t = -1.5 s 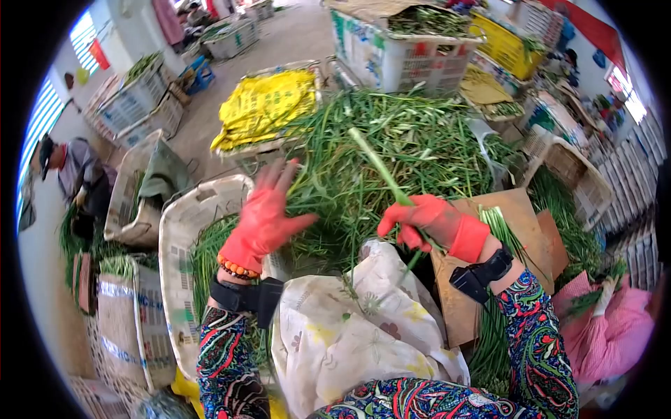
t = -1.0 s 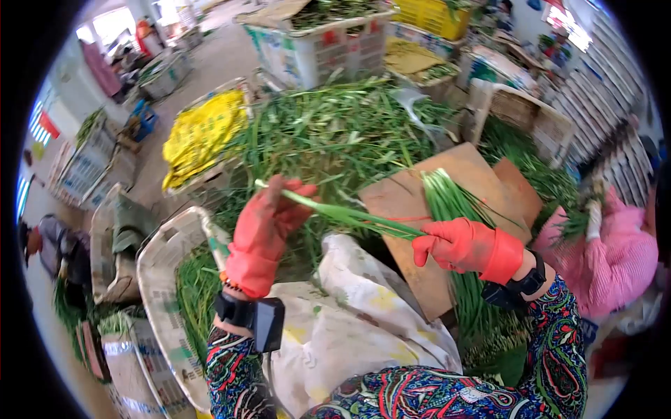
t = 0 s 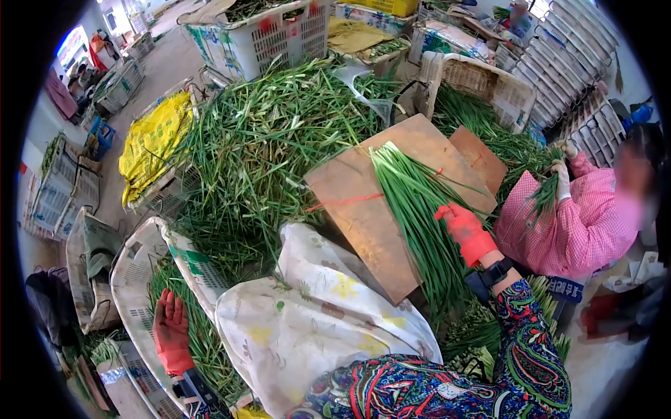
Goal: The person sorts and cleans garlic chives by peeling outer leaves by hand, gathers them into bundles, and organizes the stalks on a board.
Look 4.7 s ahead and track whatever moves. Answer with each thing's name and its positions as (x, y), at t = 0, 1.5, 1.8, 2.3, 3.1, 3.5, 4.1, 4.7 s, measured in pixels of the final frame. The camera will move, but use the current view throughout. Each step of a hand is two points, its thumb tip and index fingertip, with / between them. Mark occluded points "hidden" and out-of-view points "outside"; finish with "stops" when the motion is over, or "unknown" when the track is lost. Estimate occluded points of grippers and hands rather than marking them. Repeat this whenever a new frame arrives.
left hand: (158, 303)/(163, 291) (167, 334)/(172, 322) (165, 347)/(169, 335) (168, 361)/(170, 350) (172, 362)/(175, 351) (182, 395)/(183, 385) (224, 392)/(228, 388) (220, 373)/(210, 377)
right hand: (443, 208)/(439, 216) (420, 184)/(426, 194) (420, 185)/(427, 199) (416, 167)/(428, 183) (321, 65)/(336, 68) (207, 202)/(215, 192) (207, 327)/(207, 325) (185, 318)/(187, 316)

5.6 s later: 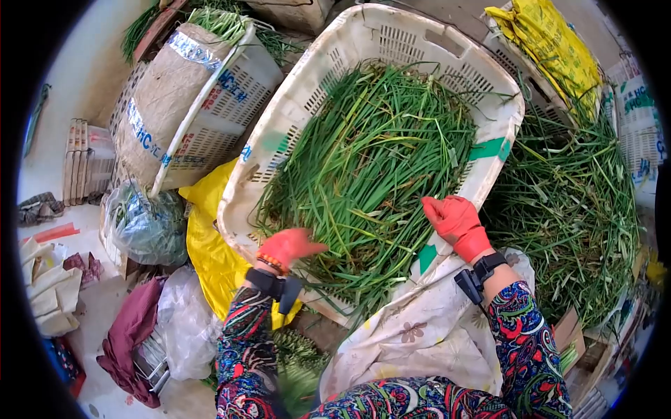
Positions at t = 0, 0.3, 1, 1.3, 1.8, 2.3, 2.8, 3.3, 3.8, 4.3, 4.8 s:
bunch of garlic chives: hidden (341, 192) (374, 184) (401, 197) (415, 202) (421, 198) (436, 200) (466, 216) (483, 226) (651, 254) (619, 357)
left hand: (324, 251)/(305, 229) (352, 262)/(319, 222) (352, 236)/(354, 209) (390, 256)/(380, 236) (378, 307)/(405, 264) (396, 253)/(395, 236) (409, 243)/(400, 214) (354, 253)/(363, 214) (394, 280)/(392, 242) (389, 283)/(395, 246) (492, 283)/(507, 244)
right hand: (428, 208)/(429, 205) (428, 208)/(429, 205) (425, 223)/(399, 247) (398, 239)/(374, 237) (414, 228)/(403, 222) (429, 228)/(417, 231) (427, 233)/(418, 237) (468, 256)/(452, 261) (497, 264)/(478, 266) unknown

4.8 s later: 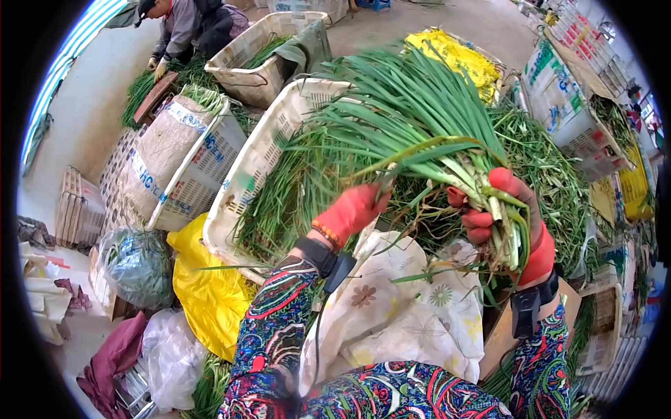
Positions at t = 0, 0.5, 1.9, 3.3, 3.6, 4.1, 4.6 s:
bunch of garlic chives: (435, 131) (485, 150) (430, 257) (425, 231) (420, 236) (471, 185) (482, 212)
left hand: (386, 207)/(387, 179) (268, 272)/(289, 243) (418, 268)/(413, 263) (433, 230)/(429, 230) (430, 233)/(425, 229) (445, 229)/(453, 175) (415, 283)/(414, 267)
right hand: (501, 169)/(457, 176) (529, 195)/(489, 192) (455, 270)/(435, 257) (435, 218)/(423, 218) (429, 215)/(414, 220) (466, 186)/(453, 181) (518, 214)/(501, 197)

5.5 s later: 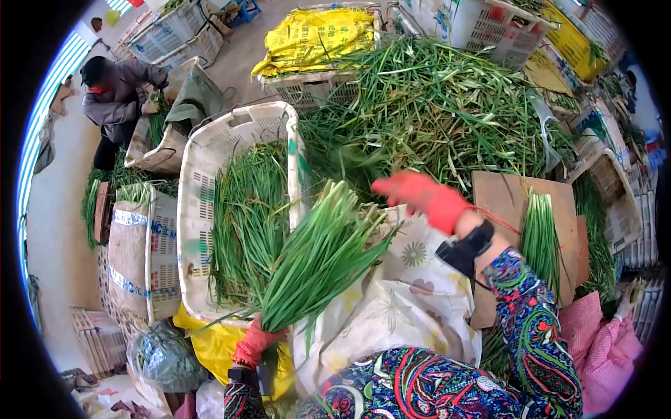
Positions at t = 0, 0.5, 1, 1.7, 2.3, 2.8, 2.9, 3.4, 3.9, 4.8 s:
left hand: (286, 335)/(283, 322) (290, 340)/(289, 327) (295, 341)/(293, 338) (292, 340)/(291, 334) (288, 334)/(284, 320) (287, 335)/(281, 317) (289, 333)/(282, 316) (285, 327)/(278, 309) (290, 334)/(286, 320) (296, 341)/(294, 328)
right hand: (382, 181)/(389, 193) (416, 133)/(419, 126) (387, 170)/(376, 178) (386, 171)/(379, 177) (377, 162)/(371, 167) (355, 193)/(363, 207) (385, 149)/(384, 151) (356, 245)/(355, 232) (349, 213)/(347, 208) (347, 263)/(353, 263)

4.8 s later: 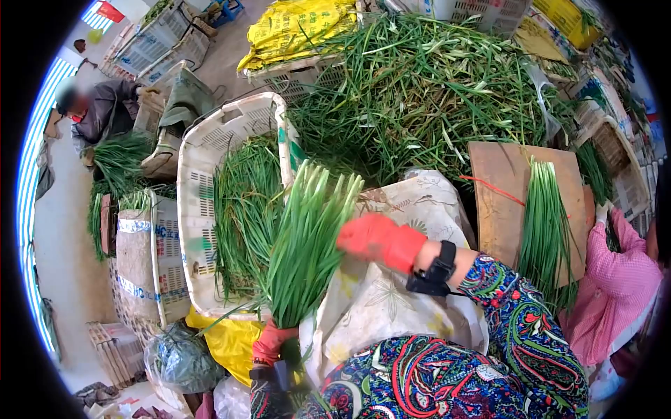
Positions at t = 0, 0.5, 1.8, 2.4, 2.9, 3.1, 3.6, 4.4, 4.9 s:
right hand: (340, 246)/(348, 246) (353, 175)/(348, 150) (353, 208)/(352, 201) (449, 37)/(447, 35) (322, 248)/(332, 243) (324, 242)/(330, 251) (347, 207)/(341, 192) (317, 213)/(322, 220) (406, 73)/(390, 77)

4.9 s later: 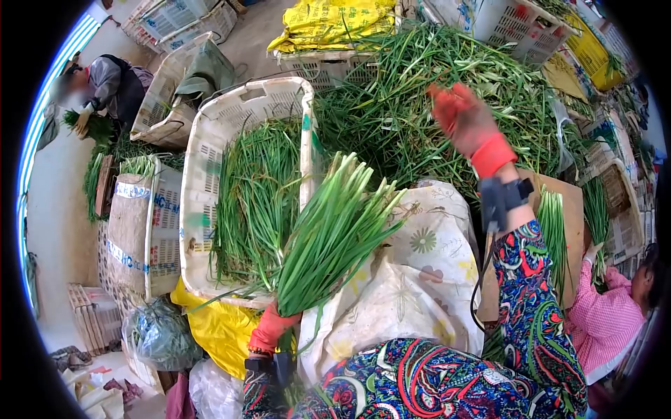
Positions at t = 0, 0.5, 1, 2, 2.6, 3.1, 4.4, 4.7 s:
right hand: (454, 87)/(438, 87) (321, 260)/(322, 258) (457, 76)/(441, 66) (372, 231)/(373, 224) (363, 202)/(356, 190) (442, 142)/(432, 142) (389, 221)/(387, 222) (387, 205)/(380, 211)

